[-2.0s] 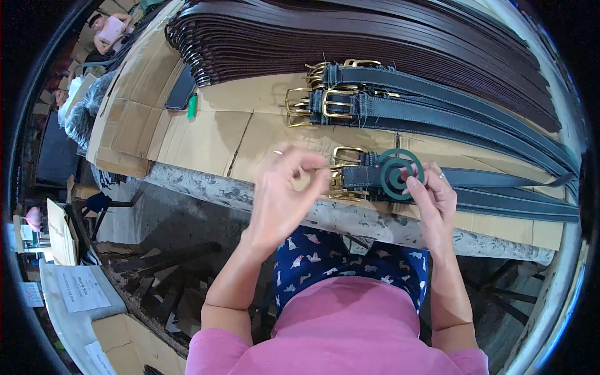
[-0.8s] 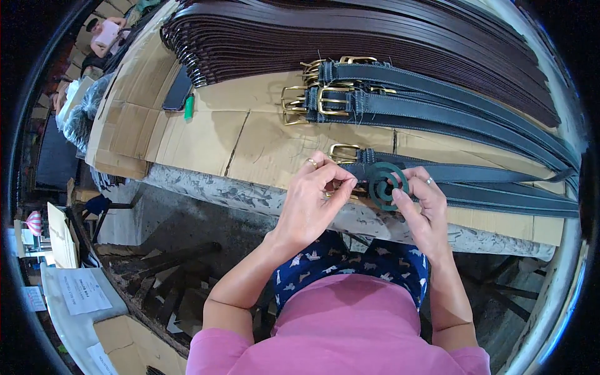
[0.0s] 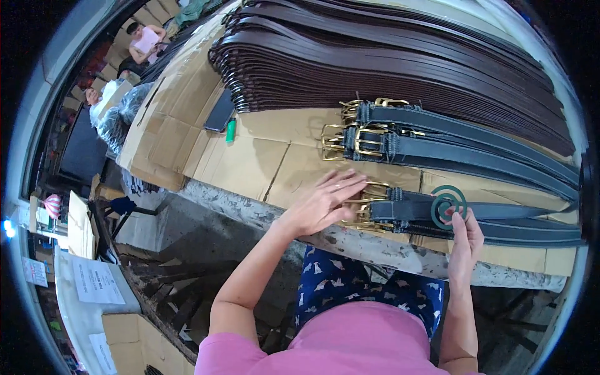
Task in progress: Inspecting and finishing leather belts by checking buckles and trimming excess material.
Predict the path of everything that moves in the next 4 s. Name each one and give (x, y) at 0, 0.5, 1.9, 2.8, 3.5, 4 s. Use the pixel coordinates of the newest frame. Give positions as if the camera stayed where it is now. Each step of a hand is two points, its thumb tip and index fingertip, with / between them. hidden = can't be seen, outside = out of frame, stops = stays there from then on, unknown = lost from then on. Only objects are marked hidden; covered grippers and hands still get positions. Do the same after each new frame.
green spiral mosquito coil: (448, 206) (440, 203) hidden (525, 301) (524, 263) (513, 246)
dark blue belt with gold buckle: (478, 210) (501, 212) (510, 206) (502, 213) (487, 212) (487, 212)
dark blue belt with gold buckle: (467, 158) (467, 158) (467, 158) (467, 158) (477, 159) (475, 193)
left hand: (353, 214)/(367, 183) (371, 231)/(375, 197) (409, 198)/(399, 170) (404, 213)/(410, 188) (383, 160)/(392, 132) (382, 182)/(383, 157)
right hand: (456, 214)/(450, 223) (454, 212)/(441, 207) unknown

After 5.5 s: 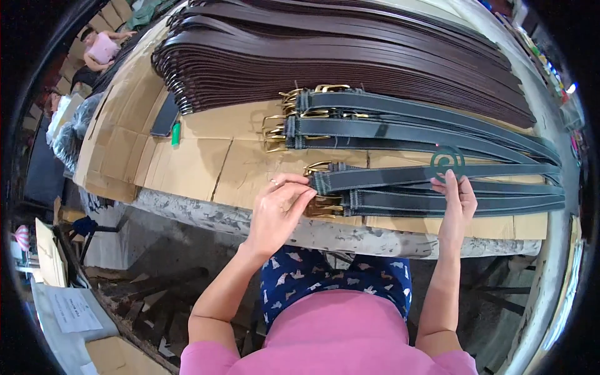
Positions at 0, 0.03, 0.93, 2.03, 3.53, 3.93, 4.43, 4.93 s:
green spiral mosquito coil: (447, 164) (442, 165) (335, 197) (335, 198) (349, 178) (347, 180) (358, 179) (364, 187)
left hand: (310, 195)/(307, 193) (310, 195)/(307, 194) (308, 192)/(306, 191) (304, 188)/(301, 184) (322, 169)/(317, 173) (324, 169)/(318, 171) (286, 172)/(282, 167) (317, 187)/(321, 180)
right hand: (449, 172)/(443, 178) (444, 173)/(438, 179) (339, 213)/(352, 212) (342, 210)/(355, 209) (354, 185)/(363, 189) (353, 186)/(365, 190) (365, 187)/(369, 188) (370, 194)/(371, 196)

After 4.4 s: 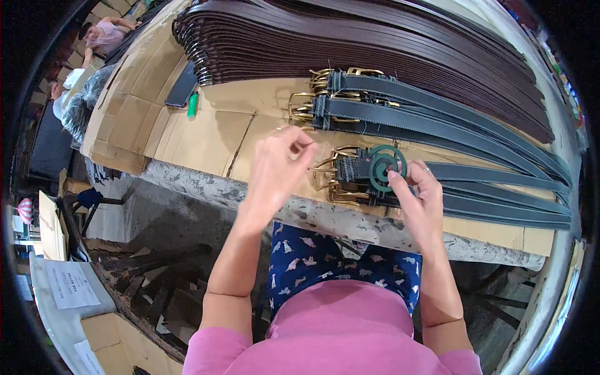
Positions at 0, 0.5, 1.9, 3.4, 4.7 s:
green spiral mosquito coil: (386, 168) (391, 177) (382, 183) (384, 183) (355, 162)
dark blue belt with gold buckle: (455, 173) (457, 173) (456, 173) (450, 172) (430, 176)
left hand: (312, 153)/(307, 147) (343, 172)/(348, 165) (343, 177)/(348, 170) (337, 171)/(338, 163) (339, 169)/(335, 163)
right hand: (393, 177)/(396, 179) (397, 185)/(397, 187) (389, 192)/(396, 198) (390, 191)/(400, 197) (359, 163)/(378, 172)

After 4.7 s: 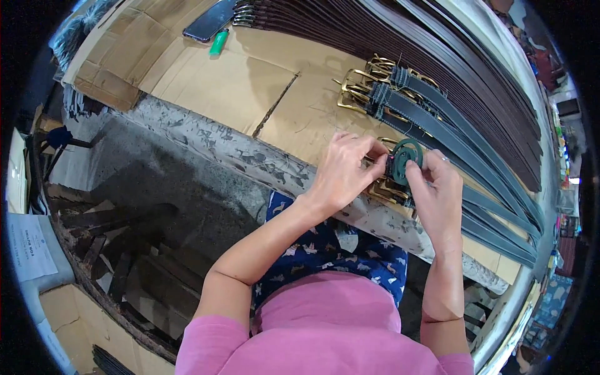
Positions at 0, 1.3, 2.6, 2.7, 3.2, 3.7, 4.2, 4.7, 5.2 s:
green spiral mosquito coil: (406, 161) (429, 157) (429, 169) (427, 169) (406, 173) (401, 172) (418, 170) (425, 171) (424, 174)
left hand: (385, 162)/(381, 154) (375, 167)/(378, 143) (391, 158)/(374, 154) (391, 159)/(376, 157) (379, 153)/(373, 154) (376, 155)/(370, 155) (378, 155)/(372, 151) (389, 175)/(376, 162) (387, 174)/(374, 168)
right hand: (413, 164)/(424, 177) (433, 165)/(436, 175) (434, 178)/(426, 181) (432, 179)/(425, 183) (414, 181)/(416, 189) (409, 183)/(415, 190) (421, 180)/(421, 188) (431, 181)/(426, 184) (428, 184)/(426, 188)

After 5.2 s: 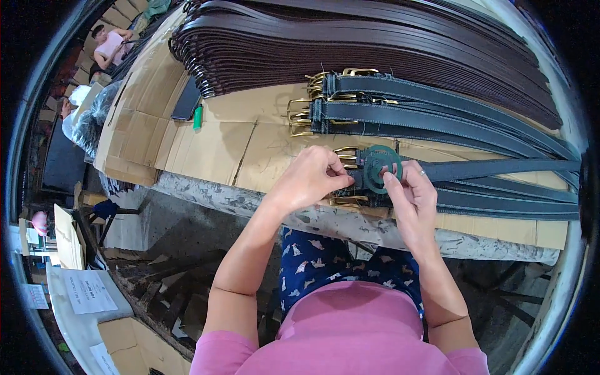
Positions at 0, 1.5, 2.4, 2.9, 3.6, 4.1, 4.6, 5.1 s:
green spiral mosquito coil: (382, 169) (371, 174) (366, 185) (362, 194) (399, 173) (379, 190) (376, 193) (430, 164)
dark blue belt with gold buckle: (457, 170) (454, 170) (444, 172) (442, 172) (450, 172) (449, 171) (448, 172) (456, 170)
left hand: (350, 182)/(340, 179) (342, 176)/(341, 177) (331, 180)/(324, 176) (325, 187)/(317, 179) (341, 196)/(341, 181) (345, 187)/(345, 181) (344, 187)/(342, 182) (331, 178)/(328, 161)
right hand: (389, 177)/(391, 182) (379, 182)/(391, 187) (374, 194)/(389, 198) (370, 204)/(384, 205) (403, 185)/(410, 192) (387, 201)/(400, 205) (384, 202)/(400, 206) (438, 176)/(436, 184)

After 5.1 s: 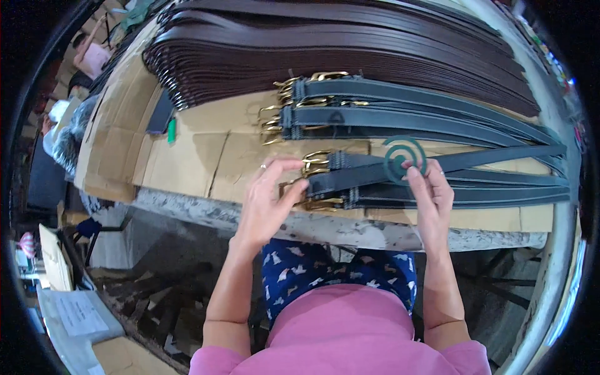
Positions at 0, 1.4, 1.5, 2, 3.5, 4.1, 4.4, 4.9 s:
green spiral mosquito coil: (404, 161) (480, 190) (481, 190) (480, 190) (480, 190) (479, 189) (479, 189) (468, 181)
left hand: (303, 184)/(299, 167) (361, 168)/(355, 165) (360, 168)/(355, 165) (357, 161)/(356, 156) (365, 163)/(360, 164) (358, 167)/(357, 166) (358, 163)/(359, 163) (357, 170)/(357, 164)
right hand: (413, 173)/(412, 181) (483, 200)/(476, 199) (484, 200)/(476, 200) (483, 200)/(475, 201) (482, 200)/(475, 201) (482, 200)/(475, 199) (482, 199)/(475, 199) (471, 192)/(463, 187)

